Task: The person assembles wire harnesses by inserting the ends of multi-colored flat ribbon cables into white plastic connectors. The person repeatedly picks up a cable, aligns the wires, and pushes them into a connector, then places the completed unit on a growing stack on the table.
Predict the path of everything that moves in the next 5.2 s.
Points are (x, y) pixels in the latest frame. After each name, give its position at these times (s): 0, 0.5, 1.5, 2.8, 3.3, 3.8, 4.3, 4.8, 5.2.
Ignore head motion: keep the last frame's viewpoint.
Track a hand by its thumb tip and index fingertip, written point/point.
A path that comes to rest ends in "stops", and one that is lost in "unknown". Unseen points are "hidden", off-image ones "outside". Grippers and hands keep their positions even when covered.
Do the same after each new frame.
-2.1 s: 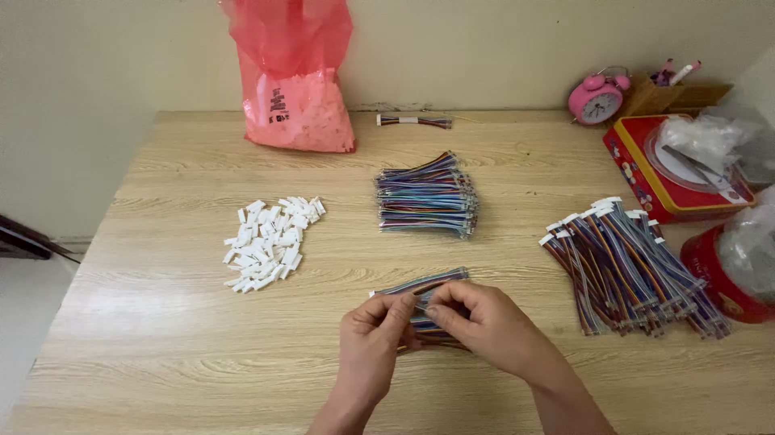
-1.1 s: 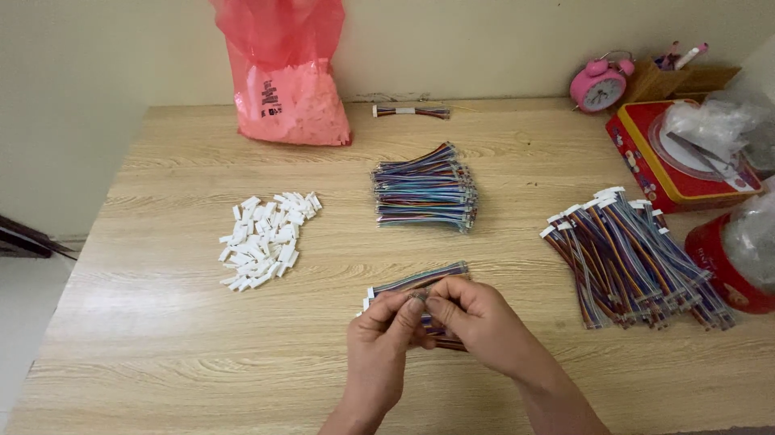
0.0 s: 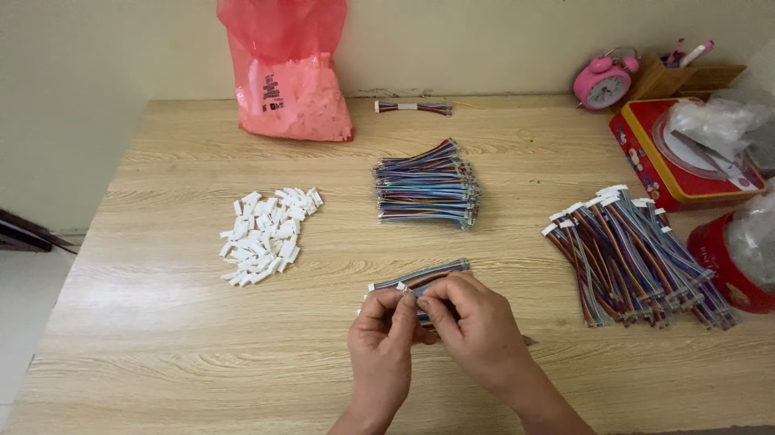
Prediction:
multi-colored ribbon cable: (426, 303) (418, 297) (422, 300) (424, 304) (437, 324) (421, 323) stops
white plastic connector: (402, 289) (405, 291) hidden hidden (400, 318) (402, 315) stops
left hand: (408, 299)/(414, 299) (400, 297)/(411, 299) (390, 291)/(418, 305) (405, 295)/(418, 308) (398, 321)/(405, 325) (392, 307)/(402, 314) (394, 307)/(402, 316) (396, 306)/(407, 315) (398, 309)/(408, 317)
right hand: (423, 300)/(431, 299) (420, 301)/(423, 305) (427, 302)/(428, 312) (425, 306)/(428, 314) (431, 300)/(432, 310) (423, 318)/(435, 326) (423, 318)/(433, 325) (424, 316)/(435, 317) (426, 316)/(438, 321)

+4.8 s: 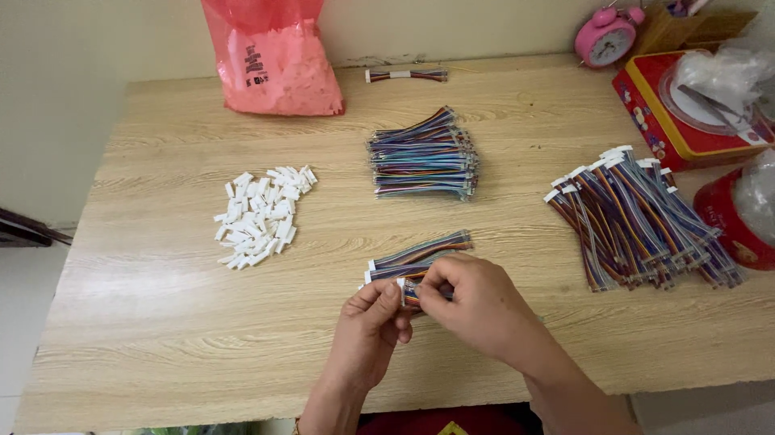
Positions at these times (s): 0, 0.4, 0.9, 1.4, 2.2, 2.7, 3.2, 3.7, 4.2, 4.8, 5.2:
multi-colored ribbon cable: (419, 297) (419, 298) (419, 298) (420, 297) (425, 298) (470, 305) (449, 300) (457, 292) (440, 302) stops
white plastic connector: (401, 290) (402, 290) (403, 288) (404, 287) (407, 292) (408, 295) (401, 294) (398, 287) (373, 297) hidden hidden
left hand: (391, 284)/(404, 291) (393, 286)/(405, 294) (396, 284)/(407, 293) (402, 290)/(415, 287) (405, 296)/(417, 292) (407, 297)/(416, 299) (393, 286)/(407, 280) (395, 284)/(403, 280) (362, 269)/(354, 256) (379, 277)/(376, 263) (387, 280)/(387, 269)
right hand: (420, 292)/(431, 293) (421, 292)/(433, 296) (419, 295)/(434, 296) (421, 298)/(435, 299) (424, 296)/(436, 300) (424, 295)/(436, 294) (416, 294)/(426, 292) (409, 283)/(418, 285) (471, 169)/(478, 157) (446, 164)/(455, 152) (450, 166)/(455, 156)

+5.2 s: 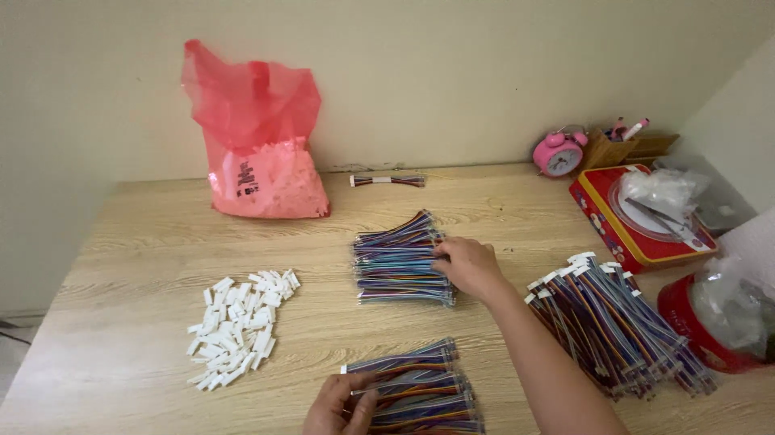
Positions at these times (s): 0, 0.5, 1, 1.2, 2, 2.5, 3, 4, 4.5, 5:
multi-colored ribbon cable: (402, 256) (425, 210) (360, 358) (364, 368) (382, 367) (382, 369) (381, 366) (414, 370) (421, 393) (407, 392)
left hand: (372, 394)/(372, 380) (377, 405)/(378, 387) (410, 380)/(417, 380) (411, 383)/(422, 398) (421, 396)/(435, 411) (418, 397)/(425, 413) (407, 387)/(426, 392) (348, 359)/(365, 353) (386, 379)/(392, 404) (401, 400)/(410, 420)
right hand: (434, 268)/(439, 257) (480, 210)/(476, 208) (430, 359)/(428, 369) (435, 384)/(426, 375) (447, 392)/(446, 387) (446, 400)/(447, 395) (454, 392)/(449, 392) (482, 385)/(476, 385) (475, 388)/(475, 369) (420, 405)/(409, 394)

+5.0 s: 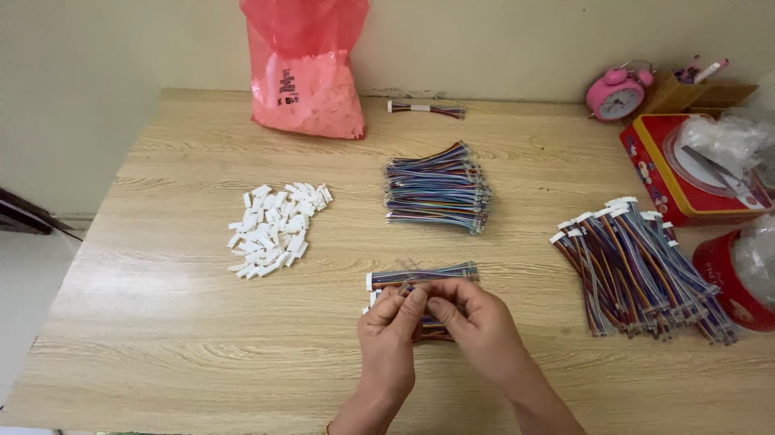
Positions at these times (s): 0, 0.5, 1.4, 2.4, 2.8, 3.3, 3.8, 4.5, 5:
multi-colored ribbon cable: (424, 291) (433, 294) (431, 295) (451, 283) (450, 273) (447, 293) (456, 313) (467, 321) (477, 321)
white plastic connector: hidden hidden hidden (314, 194) (341, 205) (414, 306) (401, 305) (410, 313) (409, 313)
left hand: (418, 295)/(424, 313) (417, 292)/(428, 290) (412, 301)/(427, 301) (311, 200)/(312, 193) (340, 209)/(339, 202) (409, 310)/(417, 295) (396, 306)/(406, 285) (404, 314)/(419, 293) (405, 315)/(417, 294)
right hand: (434, 301)/(425, 293) (432, 311)/(428, 316) (428, 313)/(420, 316) (436, 288)/(434, 295) (437, 281)/(433, 291) (433, 305)/(429, 314) (438, 324)/(442, 336) (435, 332)/(442, 336) (436, 331)/(446, 332)

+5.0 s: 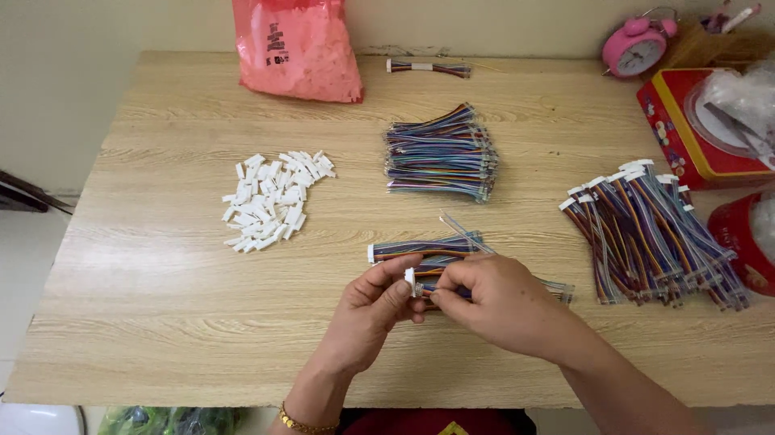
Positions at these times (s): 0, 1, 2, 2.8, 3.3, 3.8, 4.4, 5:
multi-colored ribbon cable: (482, 288) (482, 289) (483, 289) (492, 291) (492, 291) (493, 291) stops
left hand: (407, 283)/(419, 262) (405, 284)/(418, 261) (409, 286)/(419, 260) (414, 289)/(422, 267) (414, 289)/(420, 266) (414, 288)/(419, 266) (415, 290)/(422, 269) (415, 286)/(427, 279)

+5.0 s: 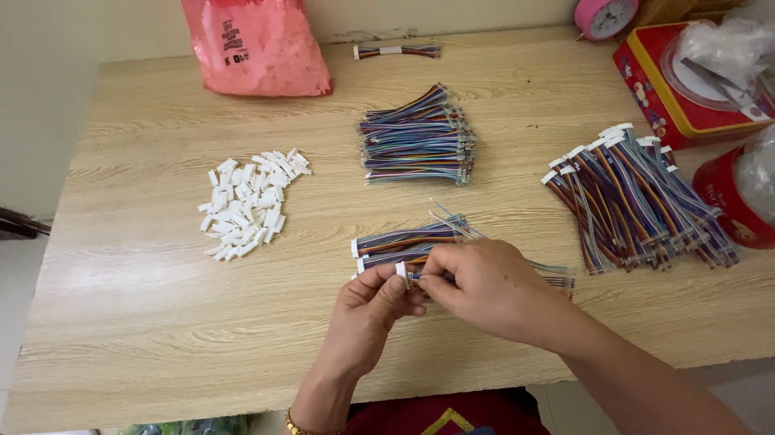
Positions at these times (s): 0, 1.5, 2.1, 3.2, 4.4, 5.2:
multi-colored ribbon cable: (482, 277) (485, 266) (482, 269) (444, 272) (430, 255) (421, 265)
white plastic connector: (401, 272) (408, 273) (407, 275) (389, 267) hidden (357, 249)
left hand: (399, 278)/(411, 271) (408, 283)/(417, 270) (406, 283)/(417, 272) (386, 272)/(396, 264) (399, 254)/(391, 235) (392, 249)/(397, 250)
right hand: (427, 282)/(434, 282) (427, 286)/(439, 281) (422, 284)/(433, 290) (433, 263)/(431, 250) (460, 243)/(457, 252) (472, 261)/(471, 267)

